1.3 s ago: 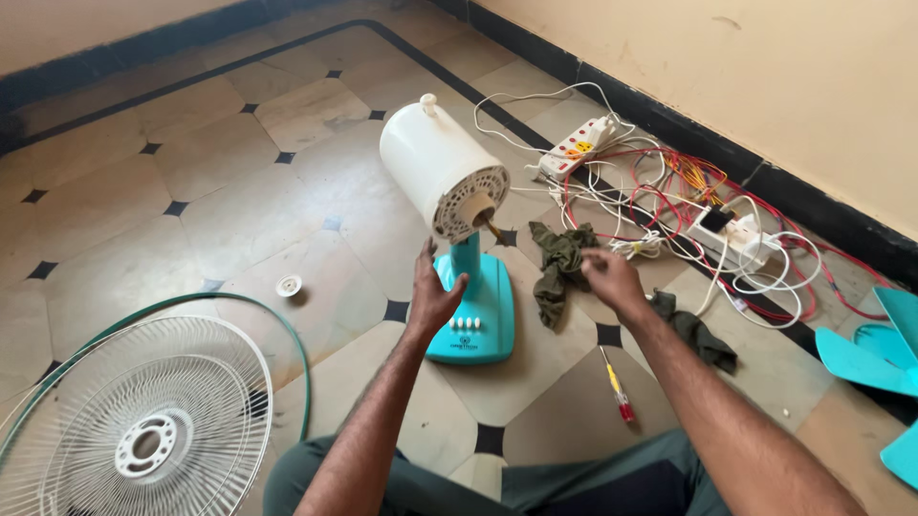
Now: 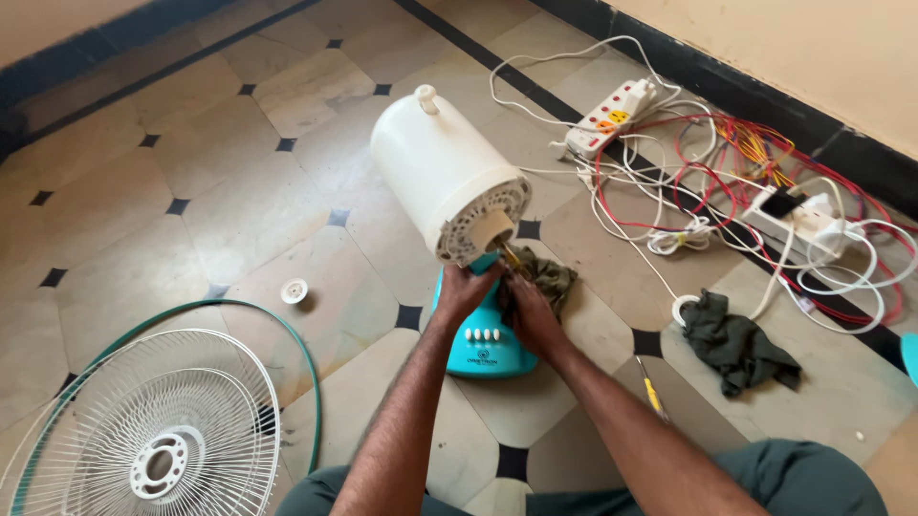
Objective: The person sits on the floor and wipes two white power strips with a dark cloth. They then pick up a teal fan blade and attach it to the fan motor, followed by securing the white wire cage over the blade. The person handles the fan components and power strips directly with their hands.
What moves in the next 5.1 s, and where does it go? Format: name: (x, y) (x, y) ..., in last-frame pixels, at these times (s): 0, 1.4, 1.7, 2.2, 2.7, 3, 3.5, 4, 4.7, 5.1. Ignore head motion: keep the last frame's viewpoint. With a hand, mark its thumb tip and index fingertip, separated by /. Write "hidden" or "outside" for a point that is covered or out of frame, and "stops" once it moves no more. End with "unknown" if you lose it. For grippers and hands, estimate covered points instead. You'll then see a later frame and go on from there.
olive green cloth: (542, 280) (584, 339) (674, 326) (814, 212) (834, 190) (837, 236) (789, 298) (793, 309) (797, 325) (744, 310)
white socket box with switches: (792, 228) (792, 228) (792, 228) (721, 204) (729, 196) (730, 226) (703, 242) (676, 261) (695, 238) (675, 227)
black charger: (779, 204) (779, 204) (779, 204) hidden hidden hidden hidden (726, 277) (786, 242) (790, 256)
small white charger with cable: (813, 219) (813, 219) (813, 219) (813, 219) (813, 219) (813, 219) (813, 219) (813, 219) (813, 219) (755, 246)
left hand: (497, 264)/(490, 243) (522, 327)/(510, 299) (618, 310)/(615, 287) (726, 223)/(722, 182) (739, 208)/(740, 176) (697, 222)/(688, 215) (712, 242)/(694, 244) (648, 242)/(641, 246) (693, 236)/(659, 219) (684, 225)/(656, 222)
right hand: (519, 307)/(509, 277) (611, 319)/(587, 310) (690, 281)/(677, 291) (743, 202)/(739, 180) (762, 189)/(763, 190) (771, 233)/(762, 222) (725, 273)/(724, 268) (728, 309)/(742, 294) (774, 288)/(784, 274) (712, 271)/(713, 244)

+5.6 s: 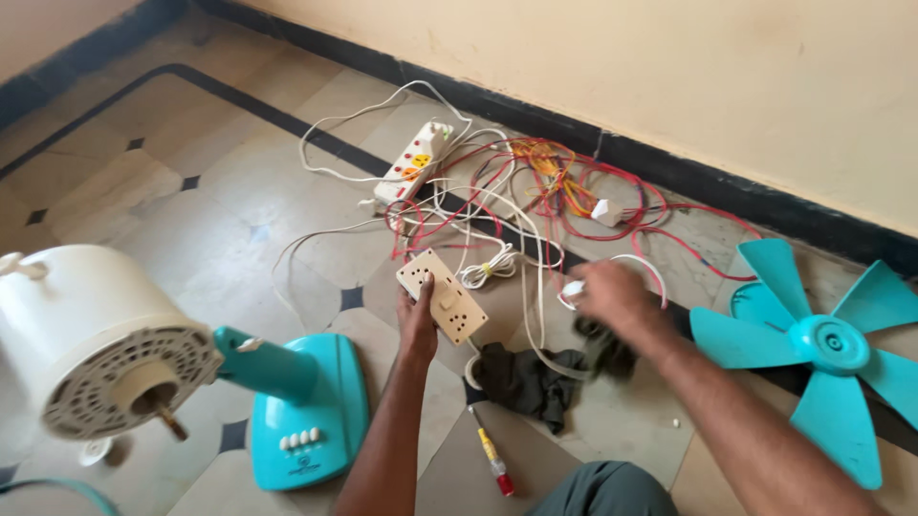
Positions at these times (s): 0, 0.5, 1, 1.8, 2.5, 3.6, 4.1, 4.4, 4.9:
olive green cloth: (605, 348) (463, 330) (397, 364) (401, 379) (410, 390) (377, 394) (442, 396) (455, 391) (431, 372)
white socket box with switches: (442, 295) (431, 395) (409, 425) (391, 394) (379, 365) hidden (386, 427) (363, 422) (383, 436)
black charger: (577, 295) (584, 313) stops
small white charger with cable: (574, 292) (600, 291) stops
left hand: (423, 279)/(421, 269) (406, 362)/(445, 356) (402, 383)/(435, 370) (388, 379)/(426, 360) (401, 390)/(414, 359) (402, 392)/(407, 361) (389, 405)/(407, 387) (361, 406)/(389, 378) (375, 402)/(399, 370)
right hand: (564, 293)/(576, 286) (471, 312)/(477, 305) (401, 416)/(401, 372) (403, 368)/(406, 339) (424, 396)/(431, 367) (387, 408)/(403, 355) (457, 372)/(458, 359) (472, 355)/(478, 335) (414, 339)/(427, 330)

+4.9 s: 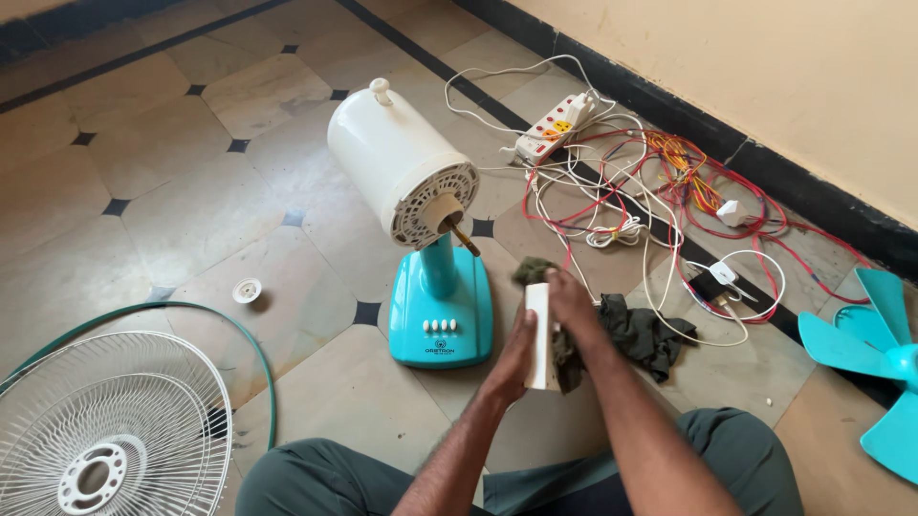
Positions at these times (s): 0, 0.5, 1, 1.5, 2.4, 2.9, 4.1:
olive green cloth: (552, 308) (576, 345) (590, 347) (546, 278) (522, 288) (531, 302) (559, 304)
white socket box with switches: (538, 335) (553, 322) (553, 341) (536, 313) (538, 288) (516, 285) (536, 323)
left hand: (528, 310)/(539, 294) (558, 333)/(554, 291) (568, 347)/(550, 323) (525, 311)/(543, 306) (519, 320)/(537, 305) (508, 305)/(521, 289) (512, 312)/(540, 307)
right hand: (548, 275)/(553, 273) (551, 287)/(570, 291) (580, 275)/(590, 292) (533, 330)/(544, 295) (522, 323)/(522, 290) (526, 339)/(520, 306) (564, 303)/(560, 298)

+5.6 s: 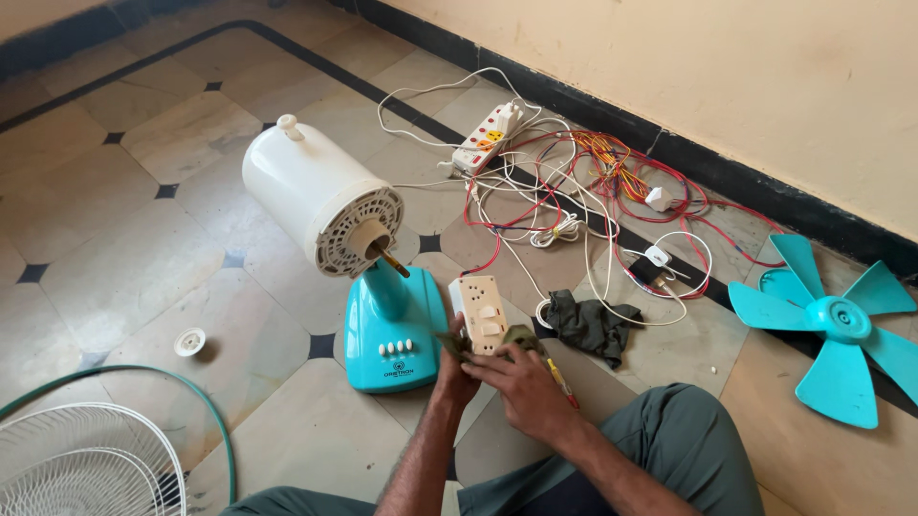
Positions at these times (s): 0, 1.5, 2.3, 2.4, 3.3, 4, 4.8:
olive green cloth: (509, 341) (527, 374) (503, 380) (499, 376) (525, 341) (531, 307) (519, 311)
white socket box with switches: (480, 314) (507, 339) (478, 338) (482, 333) (498, 309) (502, 324) (502, 324)
left hand: (457, 317)/(486, 312) (498, 332)/(500, 314) (464, 326)/(480, 326) (471, 328)/(479, 329) (490, 346)/(479, 315) (479, 178)/(465, 166) (503, 153)/(465, 136)
right hand: (505, 384)/(471, 359) (525, 310)/(525, 316) (497, 355)/(502, 332) (500, 350)/(508, 330) (530, 305)/(525, 297) (540, 290)/(536, 283) (519, 315)/(519, 302)

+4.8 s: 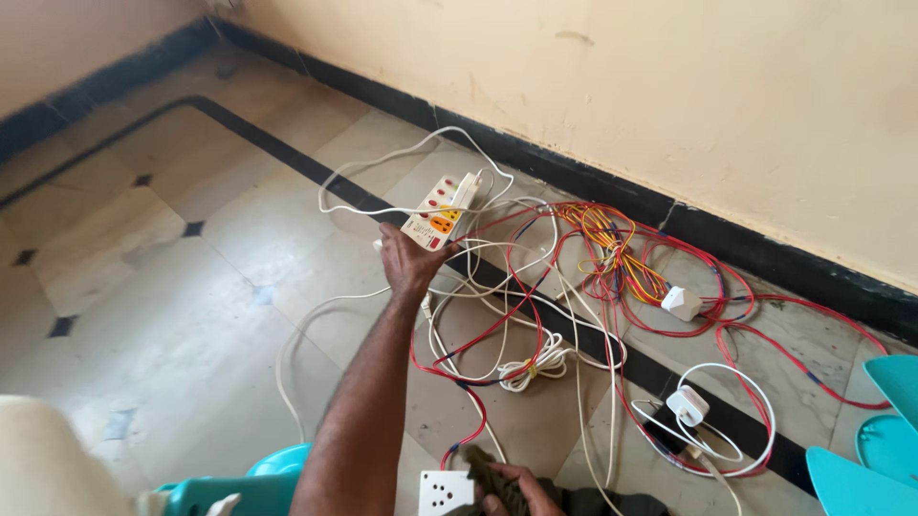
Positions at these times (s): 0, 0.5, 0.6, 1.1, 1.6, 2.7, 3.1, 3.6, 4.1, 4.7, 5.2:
olive green cloth: (491, 484) outside outside outside (455, 511) (573, 502) outside outside outside outside outside
white socket box with switches: (446, 496) (446, 496) (446, 496) (446, 496) (446, 496) (446, 496) (446, 496) (526, 487) outside stops
white power strip with colored sockets: (439, 214) (380, 311) (369, 330) (384, 417) (402, 489) (356, 486) (352, 480) outside outside outside outside
large white plug adapter: (466, 191) (414, 296) (402, 309) (402, 369) (427, 432) (556, 420) (595, 447) stops
left hand: (452, 247)/(397, 229) (403, 357)/(358, 349) (403, 376)/(355, 377) (397, 475)/(356, 460) outside (301, 465)/(330, 412) (307, 463)/(335, 412) outside/(382, 503) outside outside outside
right hand: (489, 495)/(491, 467) outside/(480, 455) (446, 511)/(480, 432) (535, 483)/(535, 447) (412, 456)/(462, 432) (542, 425)/(564, 398) outside/(514, 498) outside/(541, 492) outside/(458, 494) outside/(548, 467) outside

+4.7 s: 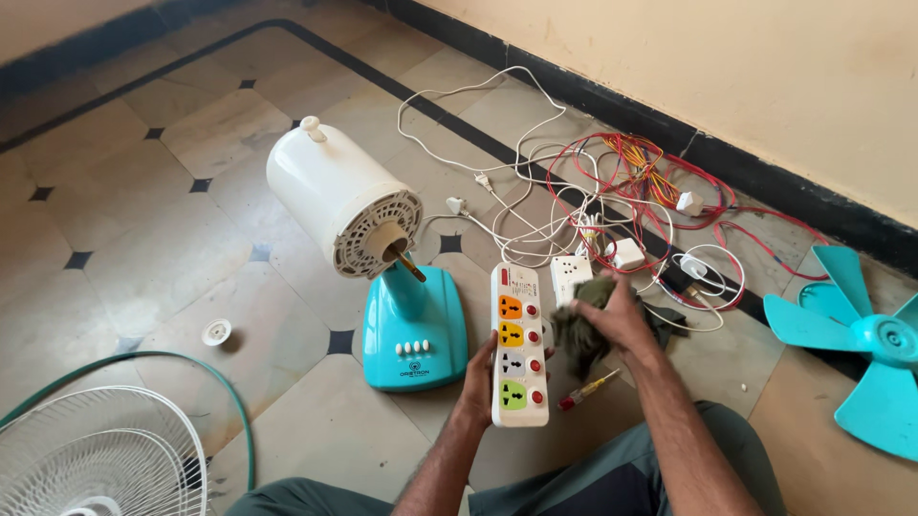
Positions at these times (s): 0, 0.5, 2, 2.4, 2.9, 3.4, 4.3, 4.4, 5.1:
olive green cloth: (584, 324) (515, 293) (483, 335) (497, 300) (483, 338) (496, 271) (518, 285) (517, 290) (513, 297)
white power strip with colored sockets: (518, 344) (522, 360) (512, 325) (538, 360) (508, 314) (519, 341) stops
left hand: (493, 332)/(534, 331) (493, 329)/(527, 330) (497, 324)/(512, 310) (516, 325)/(543, 327) (495, 324)/(515, 317) (488, 320)/(520, 313) (487, 320)/(528, 320) stops
right hand: (566, 304)/(588, 278) (503, 330)/(502, 294) (509, 354)/(496, 330) (510, 275)/(510, 266) (500, 353)/(512, 336) (521, 265)/(526, 254) (519, 274)/(520, 259) (518, 284)/(520, 267) (522, 291)/(526, 277)

